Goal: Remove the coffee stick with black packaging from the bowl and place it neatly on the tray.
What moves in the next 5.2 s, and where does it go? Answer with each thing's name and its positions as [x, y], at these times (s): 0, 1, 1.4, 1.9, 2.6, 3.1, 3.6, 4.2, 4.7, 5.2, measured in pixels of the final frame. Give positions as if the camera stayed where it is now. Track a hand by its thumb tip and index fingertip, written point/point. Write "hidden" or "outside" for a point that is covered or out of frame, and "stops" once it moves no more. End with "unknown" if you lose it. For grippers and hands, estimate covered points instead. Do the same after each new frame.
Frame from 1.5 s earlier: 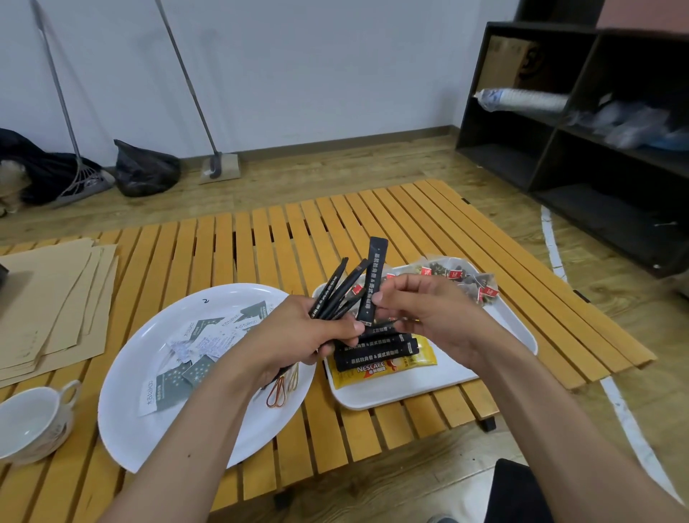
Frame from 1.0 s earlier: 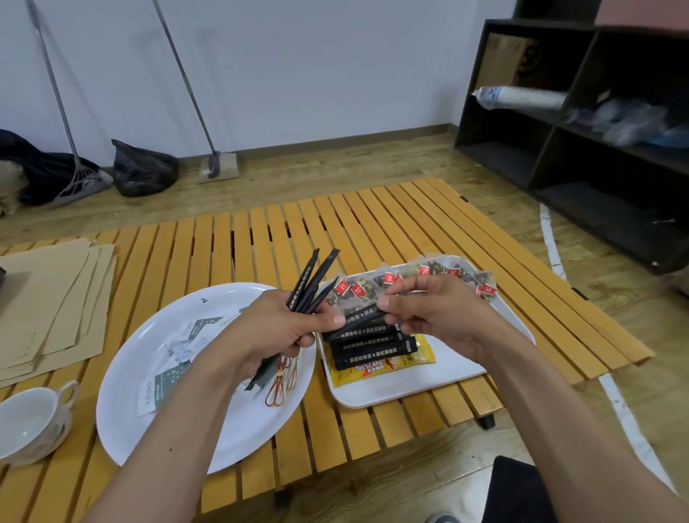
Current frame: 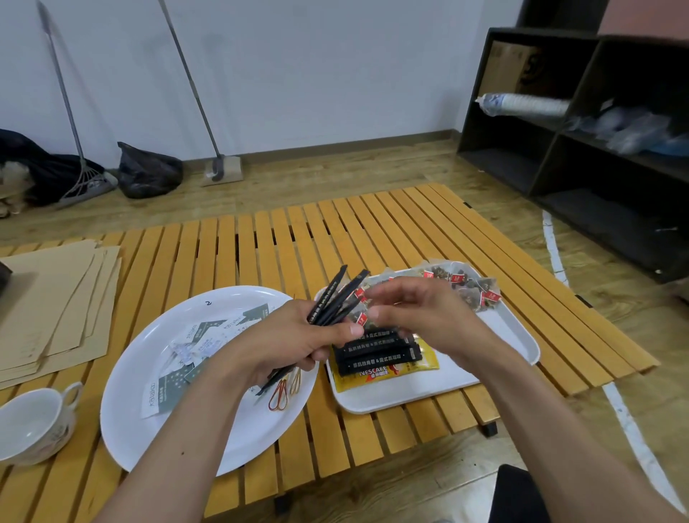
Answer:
bunch of black coffee sticks: [329, 304] [295, 300] [303, 299] [308, 288] [314, 298] [302, 295] [338, 311] [286, 283] [303, 293] [303, 298]
black coffee stick: hidden [354, 314] [369, 317] [361, 331] [372, 321] [368, 333] [370, 334] [370, 334] [370, 334] hidden
black coffee stick: hidden hidden hidden hidden hidden hidden hidden [354, 309] [366, 320] [365, 337]
left hand: [362, 331]/[353, 333] [328, 314]/[328, 320] [334, 323]/[326, 326] [343, 308]/[334, 314] [341, 326]/[334, 321] [334, 308]/[317, 324] [366, 332]/[356, 332] [321, 290]/[319, 300] [337, 303]/[331, 312] [335, 288]/[319, 322]
right hand: [371, 313]/[368, 299] [394, 306]/[387, 298] [392, 294]/[400, 313] [387, 348]/[381, 330] [409, 309]/[407, 310] [399, 325]/[412, 326] [376, 300]/[373, 290] [394, 316]/[391, 308] [402, 318]/[402, 318] [406, 339]/[410, 332]

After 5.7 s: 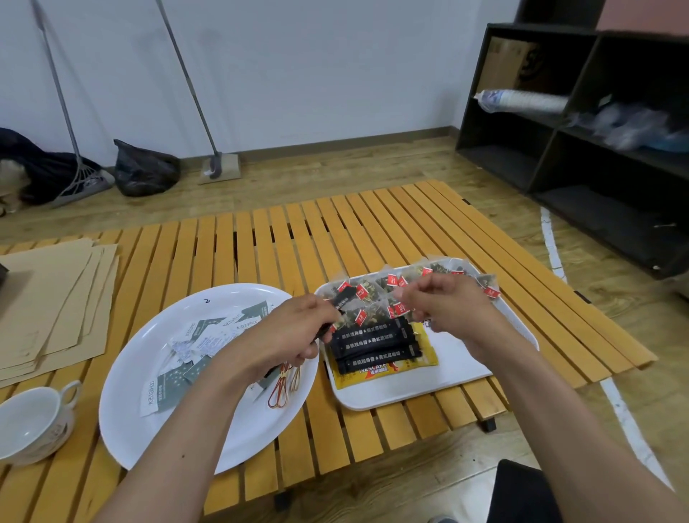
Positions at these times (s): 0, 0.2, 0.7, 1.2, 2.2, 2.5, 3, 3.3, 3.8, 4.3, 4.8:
bunch of black coffee sticks: [332, 307] [330, 325] [322, 330] [313, 334] hidden hidden hidden hidden hidden hidden hidden
black coffee stick: hidden [361, 316] [364, 302] [366, 310] [370, 343] stops
black coffee stick: hidden hidden hidden hidden [358, 317] [358, 306] [371, 312] [372, 331] [366, 330] stops
black coffee stick: [379, 357] [379, 357] [379, 357] [379, 357] [379, 357] [379, 357] [379, 357] [379, 357] [376, 367] [379, 363] [380, 380]
black coffee stick: hidden hidden hidden hidden hidden hidden hidden [275, 336] [300, 334] [312, 343] [324, 336]
left hand: [336, 312]/[331, 329] [363, 329]/[361, 327] [334, 304]/[341, 306] [329, 306]/[329, 327] [342, 314]/[341, 308] [335, 314]/[335, 307] [340, 309]/[336, 310] [302, 309]/[315, 292] [328, 316]/[321, 289] [330, 317]/[337, 308] [338, 331]/[336, 307]
right hand: [395, 293]/[404, 299] [380, 302]/[379, 296] [397, 310]/[392, 299] [405, 307]/[402, 310] [378, 321]/[370, 299] [391, 318]/[387, 302] [403, 311]/[410, 298] [415, 327]/[420, 312] [415, 363]/[426, 336] [416, 351]/[431, 333] [417, 336]/[434, 325]

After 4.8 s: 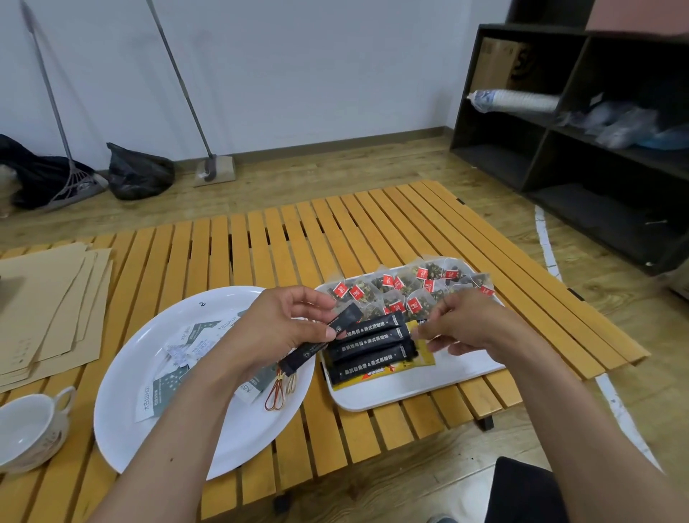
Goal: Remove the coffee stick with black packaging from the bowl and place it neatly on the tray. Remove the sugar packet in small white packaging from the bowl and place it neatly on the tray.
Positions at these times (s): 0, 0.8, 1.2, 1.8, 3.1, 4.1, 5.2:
black coffee stick: [321, 338] [359, 316] [364, 312] [377, 336] [378, 373] stops
bunch of white and grey sugar packets: [200, 339] [200, 339] [200, 339] [200, 339] [200, 339] [150, 368] [124, 366]
left hand: [335, 332]/[332, 308] [335, 336]/[335, 318] [331, 317]/[333, 327] [357, 309]/[353, 313] [230, 348]/[210, 340] [217, 376]/[199, 358] [205, 370]/[199, 323]
right hand: [413, 336]/[430, 325] [398, 334]/[388, 305] [401, 309]/[401, 319] [371, 344]/[371, 334] [394, 340]/[415, 321] [224, 371]/[235, 337] [221, 354]/[212, 326]

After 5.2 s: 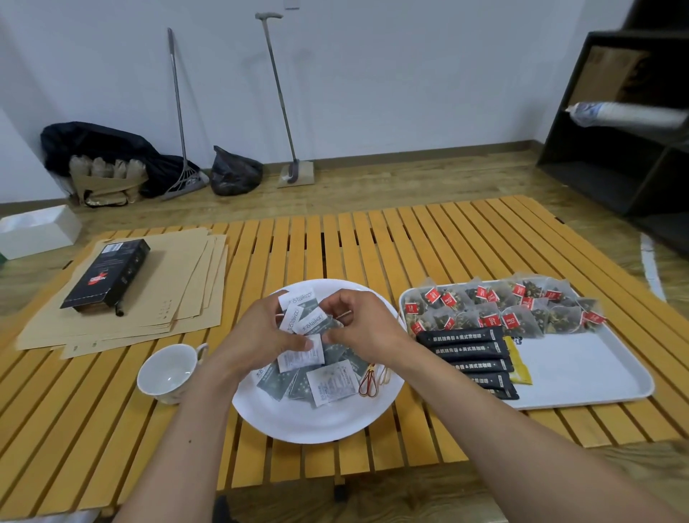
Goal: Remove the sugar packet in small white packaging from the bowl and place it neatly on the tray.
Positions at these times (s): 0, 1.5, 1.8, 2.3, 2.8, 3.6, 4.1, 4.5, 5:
bunch of white and grey sugar packets: [303, 327] [485, 293] [571, 288] [564, 289] [573, 290] [552, 291] [554, 293] [554, 294] [568, 292]
white and grey sugar packet: hidden [551, 269] [564, 342] [529, 356] [534, 360] [534, 360] hidden hidden hidden
white and grey sugar packet: hidden hidden hidden hidden [506, 311] [553, 338] [532, 357] [537, 359] [537, 359]
white and grey sugar packet: hidden hidden hidden hidden hidden hidden hidden [504, 304] [522, 318]
left hand: [313, 349]/[310, 307] [449, 304]/[441, 299] [491, 300]/[482, 297] [487, 303]/[478, 299] [505, 311]/[488, 302] [487, 300]/[473, 302] [489, 303]/[477, 304] [494, 306]/[477, 308] [507, 311]/[489, 303]
right hand: [325, 338]/[320, 311] [527, 284]/[544, 300] [566, 352]/[573, 338] [522, 358]/[535, 352] [517, 309]/[520, 306] [553, 346]/[559, 320] [530, 355]/[542, 350] [538, 312]/[544, 317] [539, 329]/[533, 316]

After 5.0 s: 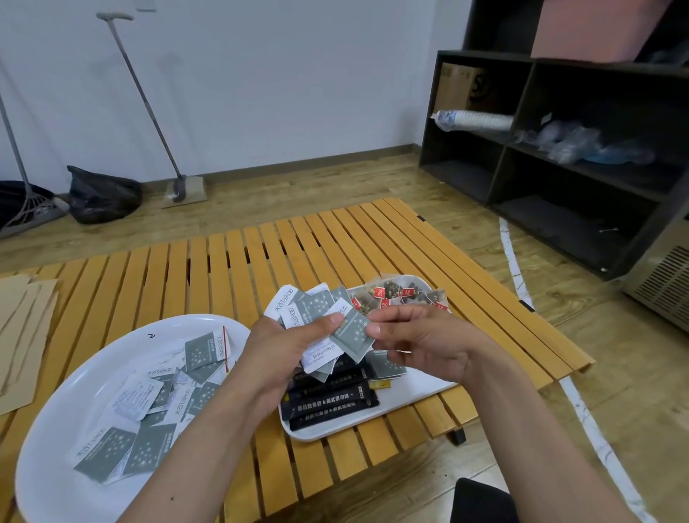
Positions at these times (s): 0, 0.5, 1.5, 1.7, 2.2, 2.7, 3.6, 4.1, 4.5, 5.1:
bunch of white and grey sugar packets: [308, 324] [302, 325] [321, 334] [327, 336] [312, 328] [313, 330] [323, 335] [311, 331] [313, 334] [316, 336]
white and grey sugar packet: [351, 330] [394, 333] [392, 360] [392, 360] [392, 360] hidden hidden hidden hidden hidden
white and grey sugar packet: hidden hidden [347, 326] [356, 331] [397, 335] [395, 351] [393, 357] [393, 357] [393, 357] hidden
white and grey sugar packet: hidden hidden hidden hidden hidden hidden [329, 330] [410, 339] [415, 352] [403, 352]
left hand: [343, 324]/[334, 316] [335, 322]/[319, 318] [337, 326]/[324, 323] [347, 334]/[336, 324] [331, 320]/[321, 318] [332, 322]/[323, 319] [353, 343]/[338, 324] [332, 321]/[326, 317] [336, 321]/[329, 318] [338, 328]/[332, 322]
right hand: [370, 338]/[368, 324] [404, 332]/[404, 327] [384, 338]/[390, 335] [359, 325]/[361, 311] [402, 329]/[410, 331] [395, 346]/[414, 349] [360, 308]/[363, 307] [426, 338]/[426, 340] [406, 353]/[431, 348] [402, 345]/[411, 346]

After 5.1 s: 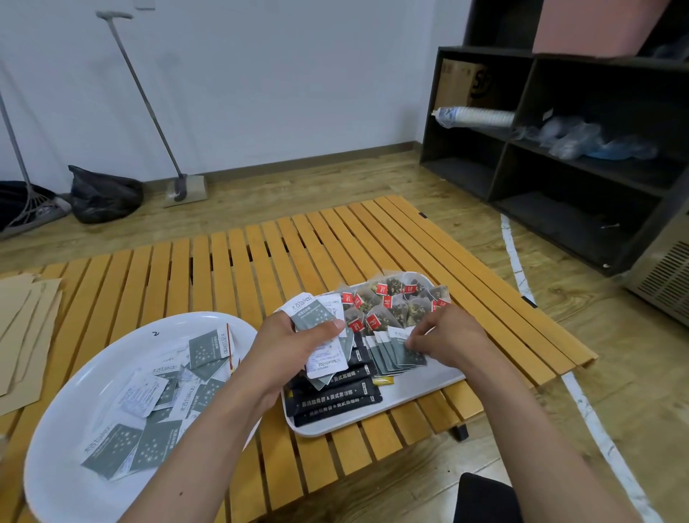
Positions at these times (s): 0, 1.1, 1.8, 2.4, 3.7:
bunch of white and grey sugar packets: [320, 332] [324, 333] [331, 328] [330, 331] [330, 347]
white and grey sugar packet: [310, 315] [419, 344] hidden hidden hidden
white and grey sugar packet: hidden [339, 335] [351, 330] [360, 328] [411, 355]
white and grey sugar packet: hidden [316, 312] [323, 309] [326, 310] [346, 316]
left hand: [341, 324]/[335, 318] [332, 331]/[329, 317] [352, 327]/[332, 305] [341, 323]/[331, 303] [354, 333]/[336, 310]
right hand: [405, 341]/[414, 342] [419, 338]/[432, 338] [356, 328]/[366, 332] [357, 319]/[360, 328] [363, 316]/[369, 318]

